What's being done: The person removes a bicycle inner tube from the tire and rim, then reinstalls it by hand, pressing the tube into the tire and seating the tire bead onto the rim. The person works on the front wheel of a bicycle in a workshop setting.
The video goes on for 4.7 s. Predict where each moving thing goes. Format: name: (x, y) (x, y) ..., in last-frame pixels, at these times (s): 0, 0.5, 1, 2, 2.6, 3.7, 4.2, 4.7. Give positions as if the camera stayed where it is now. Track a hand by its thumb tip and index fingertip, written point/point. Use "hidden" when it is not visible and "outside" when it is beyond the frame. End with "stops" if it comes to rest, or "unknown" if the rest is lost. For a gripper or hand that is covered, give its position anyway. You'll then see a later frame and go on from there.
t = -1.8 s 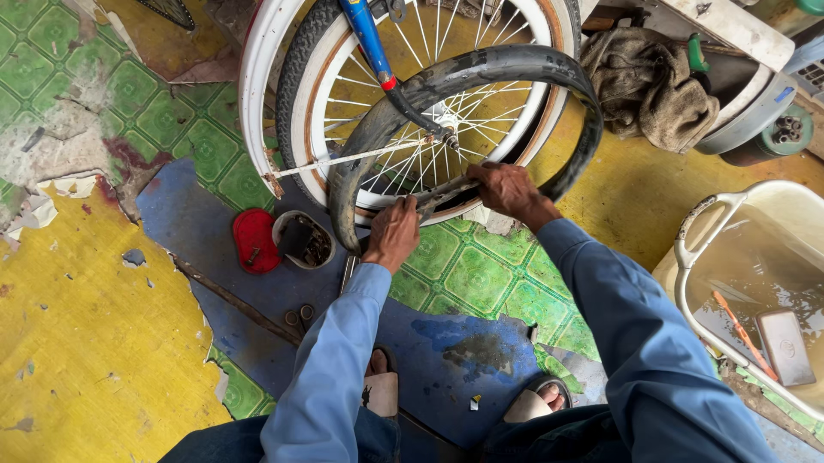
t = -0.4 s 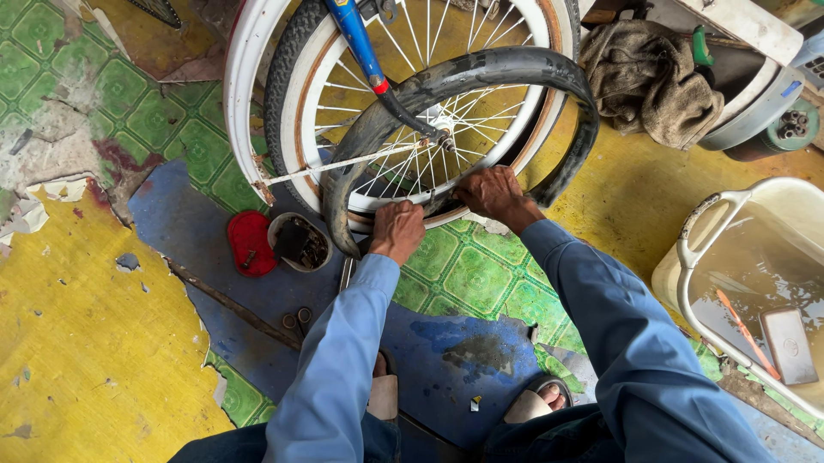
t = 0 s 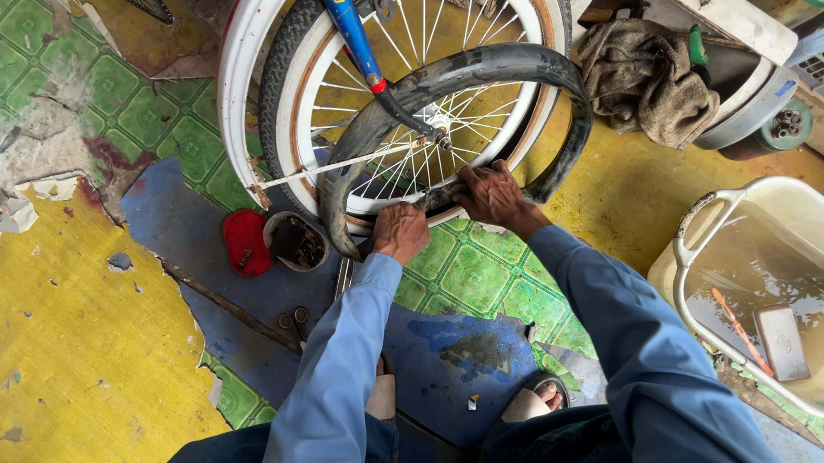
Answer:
black rubber inner tube: (445, 75) (440, 62) (455, 46) (455, 66) (453, 62) (447, 73) (449, 68) (445, 60)
left hand: (417, 223)/(411, 226) (426, 221)/(417, 228) (427, 226)/(417, 228) (410, 222)/(418, 206) (411, 222)/(419, 200) (395, 212)/(390, 205) (414, 234)/(410, 218) (418, 232)/(418, 222)
right hand: (453, 197)/(457, 177) (489, 196)/(497, 170) (492, 163)/(483, 157) (483, 182)/(475, 161) (440, 218)/(437, 195) (431, 202)/(439, 197) (442, 199)/(440, 192) (449, 198)/(438, 186)

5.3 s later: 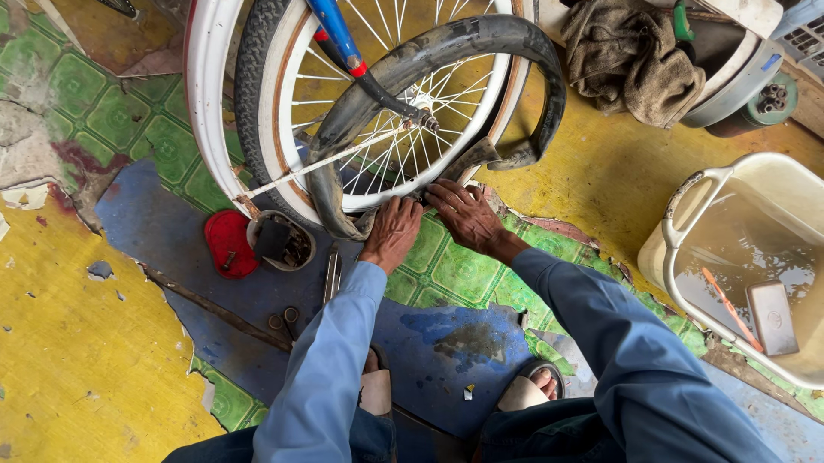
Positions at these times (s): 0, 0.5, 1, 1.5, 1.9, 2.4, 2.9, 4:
left hand: (407, 222)/(412, 208) (405, 226)/(414, 203) (404, 211)/(413, 171) (400, 209)/(409, 169) (401, 209)/(409, 174) (403, 210)/(411, 167) (403, 209)/(411, 166) (403, 201)/(412, 173)
right hand: (437, 217)/(426, 194) (419, 198)/(418, 193) (423, 200)/(420, 197) (420, 219)/(422, 214) (421, 225)/(424, 216) (421, 226)/(430, 221) (420, 225)/(427, 220) (416, 216)/(423, 205)

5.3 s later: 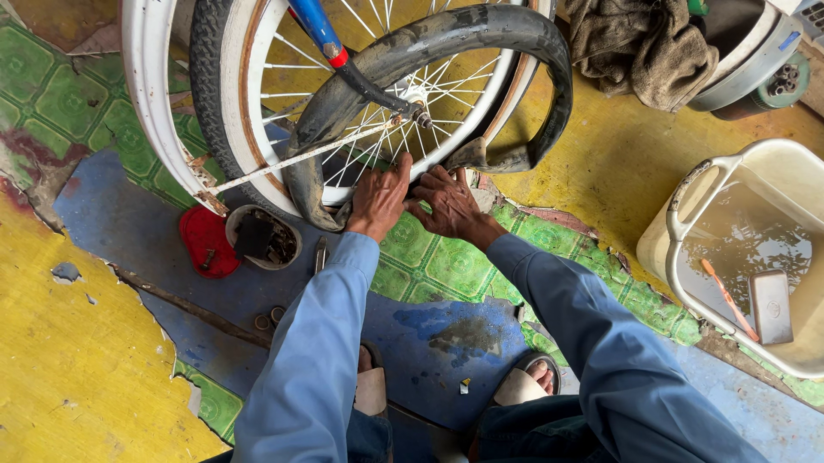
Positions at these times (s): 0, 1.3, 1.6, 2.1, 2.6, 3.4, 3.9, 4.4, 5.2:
left hand: (399, 199)/(403, 159) (391, 189)/(403, 151) stops
right hand: (406, 208)/(416, 201) (409, 217)/(404, 199) (408, 203)/(414, 190) (402, 185)/(409, 186) (401, 182)/(410, 182) (408, 185)/(416, 203) (415, 192)/(437, 179) (409, 186)/(408, 185) (412, 190)/(408, 182)

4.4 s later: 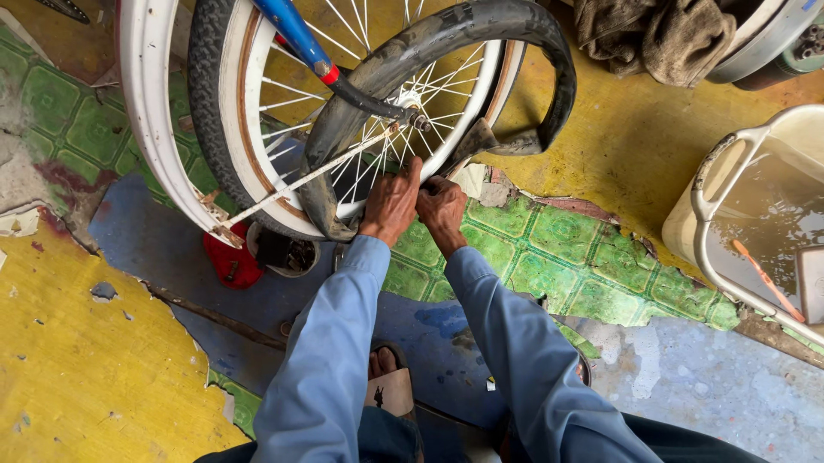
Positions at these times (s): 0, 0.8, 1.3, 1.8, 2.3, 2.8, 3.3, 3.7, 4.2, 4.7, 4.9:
bicycle front wheel with whitewall tire: (397, 108) (393, 110) (392, 109) (393, 101) (394, 107) (389, 110) (389, 104) (379, 106) stops
left hand: (407, 193)/(414, 159) (405, 191)/(412, 158) (404, 192)/(412, 158) (406, 195)/(408, 170) (410, 203)/(405, 180) (406, 198)/(405, 176) (405, 195)/(406, 175) (400, 195)/(399, 177) stops
right hand: (421, 186)/(420, 185) (424, 190)/(420, 182) (424, 188)/(419, 181) (420, 193)/(449, 186) (420, 177)/(448, 168) (425, 177)/(450, 172) (414, 194)/(416, 192) (407, 186)/(410, 197) (416, 181)/(416, 190) (409, 184)/(408, 191) (411, 184)/(407, 188)

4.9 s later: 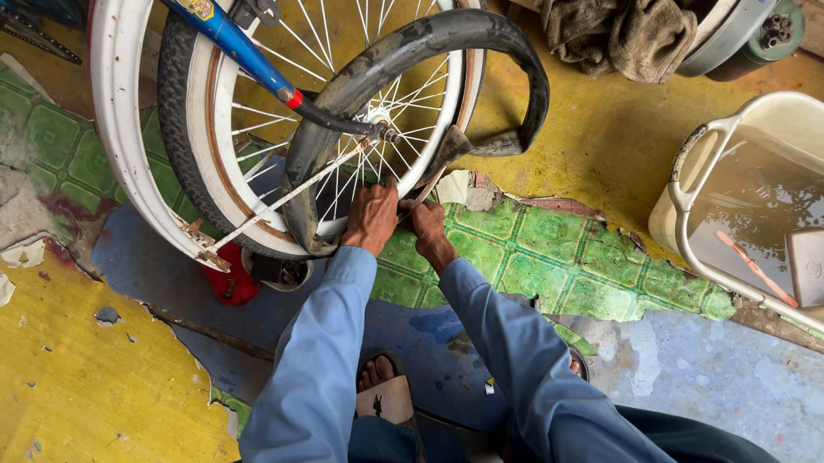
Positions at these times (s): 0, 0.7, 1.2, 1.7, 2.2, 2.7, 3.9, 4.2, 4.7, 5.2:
black rubber inner tube: (404, 45) (406, 43) (403, 40) (406, 30) (406, 39) (402, 45) (404, 44) (388, 50) (349, 12) (366, 19)
bicycle front wheel with whitewall tire: (363, 122) (367, 120) (366, 116) (374, 105) (378, 108) (382, 111) (384, 104) stops
left hand: (390, 212)/(388, 191) (392, 196)/(389, 186) (385, 196)/(384, 173) (392, 218)/(391, 198) (398, 210)/(393, 194) (401, 207)/(397, 191) (394, 216)/(394, 194) (391, 231)/(374, 233) (334, 233)/(334, 234) (344, 239)/(332, 242)
right hand: (400, 194)/(397, 198) (402, 202)/(395, 209) (412, 202)/(425, 212) (410, 192)/(395, 175) (398, 190)/(390, 179) (413, 188)/(395, 174) (482, 182)/(481, 144) (462, 54)/(466, 9) outside (443, 172)/(436, 147)

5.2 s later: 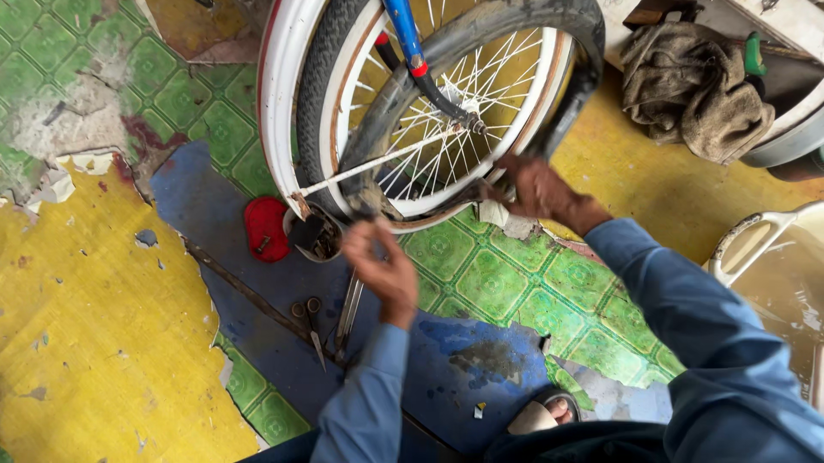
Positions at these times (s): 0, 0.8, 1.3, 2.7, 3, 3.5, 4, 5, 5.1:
black rubber inner tube: (461, 35) (470, 35) (472, 44) (471, 53) (469, 61) (461, 53) (466, 47) (477, 44) (479, 42)
left hand: (384, 226)/(372, 225) (437, 234)/(437, 220) (427, 233)/(431, 217) (428, 236)/(436, 215) (427, 234)/(436, 213) (425, 263)/(428, 239) (382, 224)/(383, 215) (381, 235)/(375, 228) (381, 223)/(373, 217)
right hand: (489, 192)/(489, 167) (500, 183)/(496, 178) (520, 192)/(508, 170) (489, 220)/(470, 192) (478, 207)/(467, 191) (447, 217)/(445, 205) (400, 234)/(406, 215) (413, 240)/(417, 216) (415, 239)/(415, 216)

